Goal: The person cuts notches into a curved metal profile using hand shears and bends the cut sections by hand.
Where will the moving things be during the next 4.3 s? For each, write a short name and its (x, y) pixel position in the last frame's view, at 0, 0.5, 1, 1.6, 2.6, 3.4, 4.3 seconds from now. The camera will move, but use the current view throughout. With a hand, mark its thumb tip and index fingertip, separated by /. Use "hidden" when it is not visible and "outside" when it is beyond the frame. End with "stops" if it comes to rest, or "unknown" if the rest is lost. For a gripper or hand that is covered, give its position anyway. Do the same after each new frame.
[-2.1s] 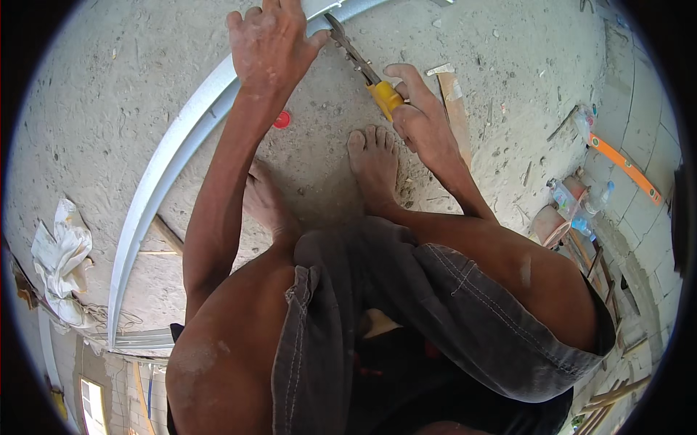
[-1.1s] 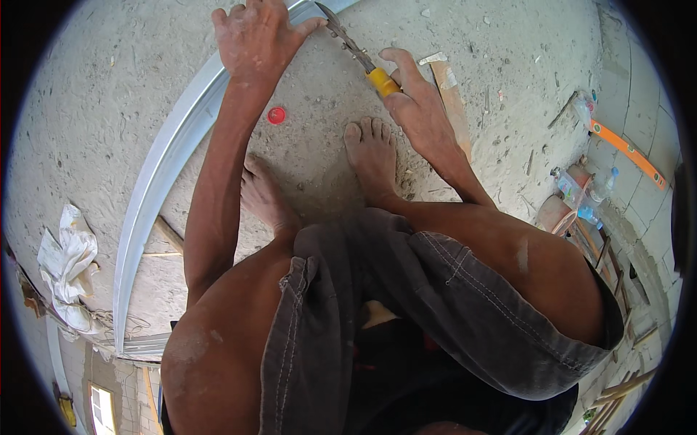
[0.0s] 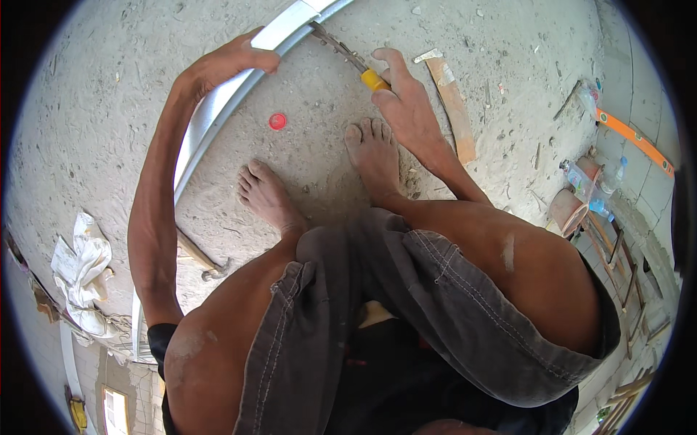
long silver metal profile: (209, 117) (207, 142) (201, 152) (207, 140) (214, 116) (219, 126) (244, 142)
yellow-handled metal shears: (359, 65) (380, 80) (371, 78) (361, 72) (365, 72) (365, 78) (375, 82)
left hand: (283, 69)/(264, 30) (274, 100)/(239, 43) (271, 106)/(256, 50) (271, 97)/(255, 41) (305, 68)/(272, 27) (316, 78)/(273, 16) (331, 96)/(297, 44)
right hand: (378, 92)/(382, 58) (426, 129)/(417, 81) (394, 115)/(392, 71) (373, 106)/(379, 85) (386, 111)/(386, 97) (380, 111)/(382, 93) (379, 103)/(379, 70)

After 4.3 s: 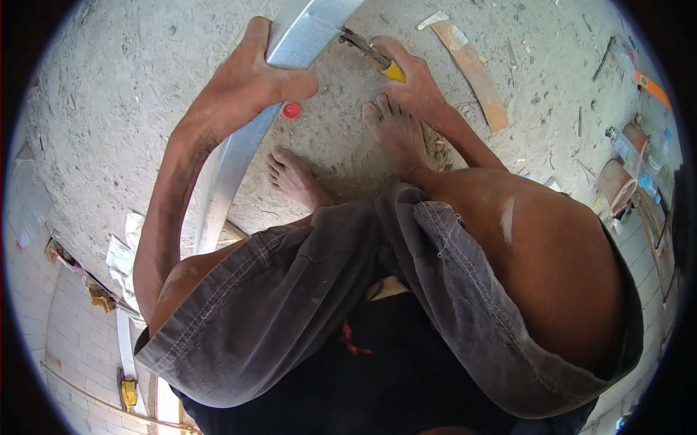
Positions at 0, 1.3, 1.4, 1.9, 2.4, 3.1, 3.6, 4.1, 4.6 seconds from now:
long silver metal profile: (242, 147) (227, 137) (228, 138) (236, 144) (239, 146) (242, 154) (243, 112) (205, 116) (243, 180)
yellow-handled metal shears: (377, 58) (361, 51) (359, 51) (363, 53) (364, 56) (364, 55) (364, 59) (420, 79) (466, 91)
left hand: (309, 90)/(276, 43) (282, 85)/(249, 20) (284, 85)/(260, 24) (299, 94)/(269, 30) (298, 97)/(267, 48) (301, 104)/(270, 55) (281, 86)/(253, 35) (222, 78)/(251, 70) (233, 121)/(320, 111)
right hand: (386, 78)/(379, 44) (370, 77)/(363, 42) (371, 76)/(362, 42) (373, 77)/(367, 43) (370, 79)/(362, 42) (369, 76)/(362, 41) (382, 87)/(383, 56) (440, 110)/(448, 76) unknown

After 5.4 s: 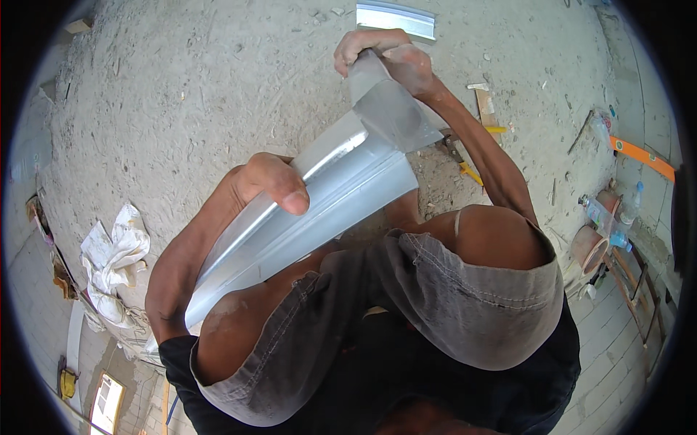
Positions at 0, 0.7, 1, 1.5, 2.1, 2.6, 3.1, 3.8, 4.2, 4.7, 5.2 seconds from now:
long silver metal profile: (300, 223) (304, 181) (311, 190) (310, 206) (308, 204) (305, 189) (292, 204) (301, 186) (303, 182) (293, 183) (247, 181)
short silver metal profile piece: (392, 109) (396, 106) (445, 105) (438, 161) (433, 89) (403, 94) (407, 143) (414, 125) (433, 77) (356, 203) (438, 37)
left hand: (282, 195)/(348, 191) (268, 222)/(273, 169) (281, 219)/(255, 215) (251, 227)/(230, 232) (250, 212)/(228, 218) (267, 196)/(233, 210) (245, 227)/(212, 247) (258, 201)/(230, 221) (254, 199)/(223, 214) (264, 179)/(237, 199) (297, 124)/(284, 130)
right hand: (389, 54)/(349, 65) (384, 72)/(396, 87) (446, 54)/(426, 36) (295, 132)/(281, 128) (423, 37)/(415, 27) (356, 77)/(365, 71) (332, 112)/(311, 114) (352, 88)/(348, 95) (408, 29)/(396, 24) (328, 120)/(325, 122) (456, 9)/(446, 2)

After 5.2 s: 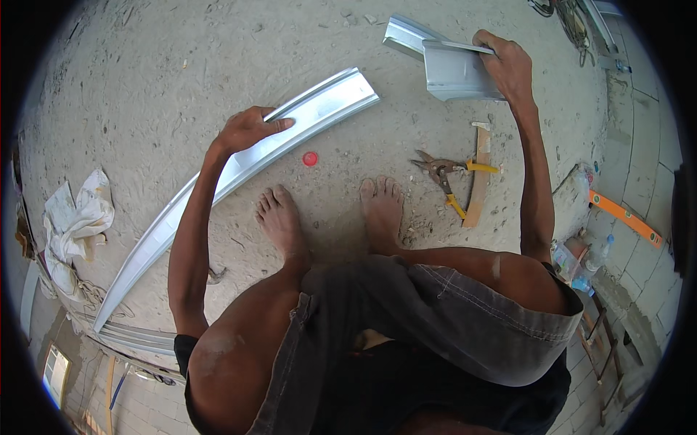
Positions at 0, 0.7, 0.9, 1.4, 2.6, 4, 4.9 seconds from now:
long silver metal profile: (229, 174) (187, 209) (192, 201) (196, 194) (200, 193) (181, 211) (186, 208)
short silver metal profile piece: (457, 72) (315, 108) (313, 108) (323, 101) stops
left hand: (295, 125)/(277, 128) (277, 126)/(269, 108) (290, 122)/(275, 100) (287, 122)/(271, 109) (286, 119)/(272, 105) (267, 115)/(267, 109) (301, 142)/(290, 147)
right hand: (483, 51)/(475, 42) (336, 75)/(328, 65) (329, 78)/(316, 63) (387, 75)/(384, 61) (388, 70)/(379, 60) (391, 82)/(388, 65) (394, 81)/(390, 64)

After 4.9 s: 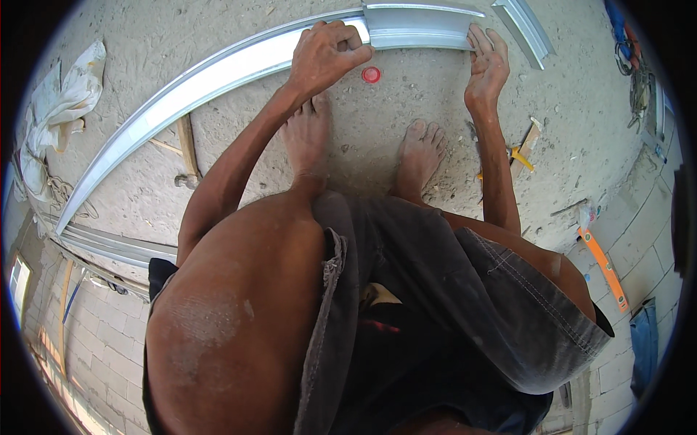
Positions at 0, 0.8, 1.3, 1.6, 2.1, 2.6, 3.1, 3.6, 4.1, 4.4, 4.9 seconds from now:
long silver metal profile: (196, 87) (193, 86) (202, 83) (201, 83) (223, 72) (252, 60) (250, 59) (261, 58) (257, 61) (260, 60) (264, 56)
yellow-handled metal shears: (512, 154) (512, 154) (512, 154) (512, 154) (512, 154) (512, 154) (486, 142) (464, 138) (439, 117) (435, 114) (440, 106)
short silver metal profile piece: (419, 27) (422, 34) (405, 33) (410, 29) (528, 26) (542, 31) stops
left hand: (371, 54)/(352, 54) (372, 46)/(347, 52) (372, 52)/(345, 52) (369, 55)/(347, 50) (367, 57)/(345, 49) (363, 55)/(342, 49) (366, 53)/(341, 49) (407, 52)/(384, 47) (410, 59)/(391, 49) stops
right hand: (492, 45)/(489, 28) (491, 40)/(490, 23) (441, 25)/outside (442, 8)/outside (549, 2)/outside (506, 140)/(518, 114) (501, 156)/(500, 141) (484, 170)/(469, 157) (468, 161)/(444, 137) (467, 154)/(444, 139) (473, 128)/(460, 138)

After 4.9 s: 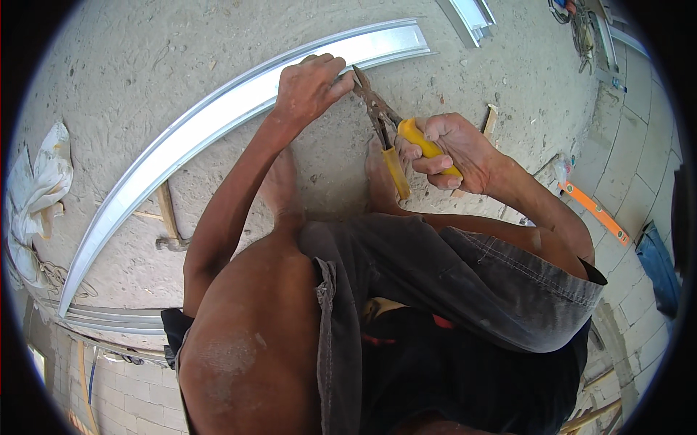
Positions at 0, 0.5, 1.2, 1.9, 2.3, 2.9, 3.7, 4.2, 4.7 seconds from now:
long silver metal profile: (218, 111) (237, 105) (210, 143) (247, 91) (262, 53) (292, 77) (302, 62) (249, 86) (256, 97)
yellow-handled metal shears: (389, 123) (386, 122) (386, 135) (397, 116) (408, 74) (411, 89) (393, 78) (388, 73) (393, 79)
left hand: (350, 76)/(334, 73) (329, 84)/(308, 41) (347, 98)/(319, 63) (335, 83)/(319, 40) (345, 48)/outside (383, 71)/(361, 24) (380, 62)/(373, 21) (324, 70)/(319, 17) (321, 78)/(336, 22)
right hand: (426, 132)/(416, 145) (421, 136)/(416, 151) (404, 158)/(392, 150) (406, 137)/(381, 113) (404, 101)/(400, 76) (398, 113)/(413, 82) (383, 105)/(393, 71) (380, 101)/(391, 72) (377, 100)/(388, 71)

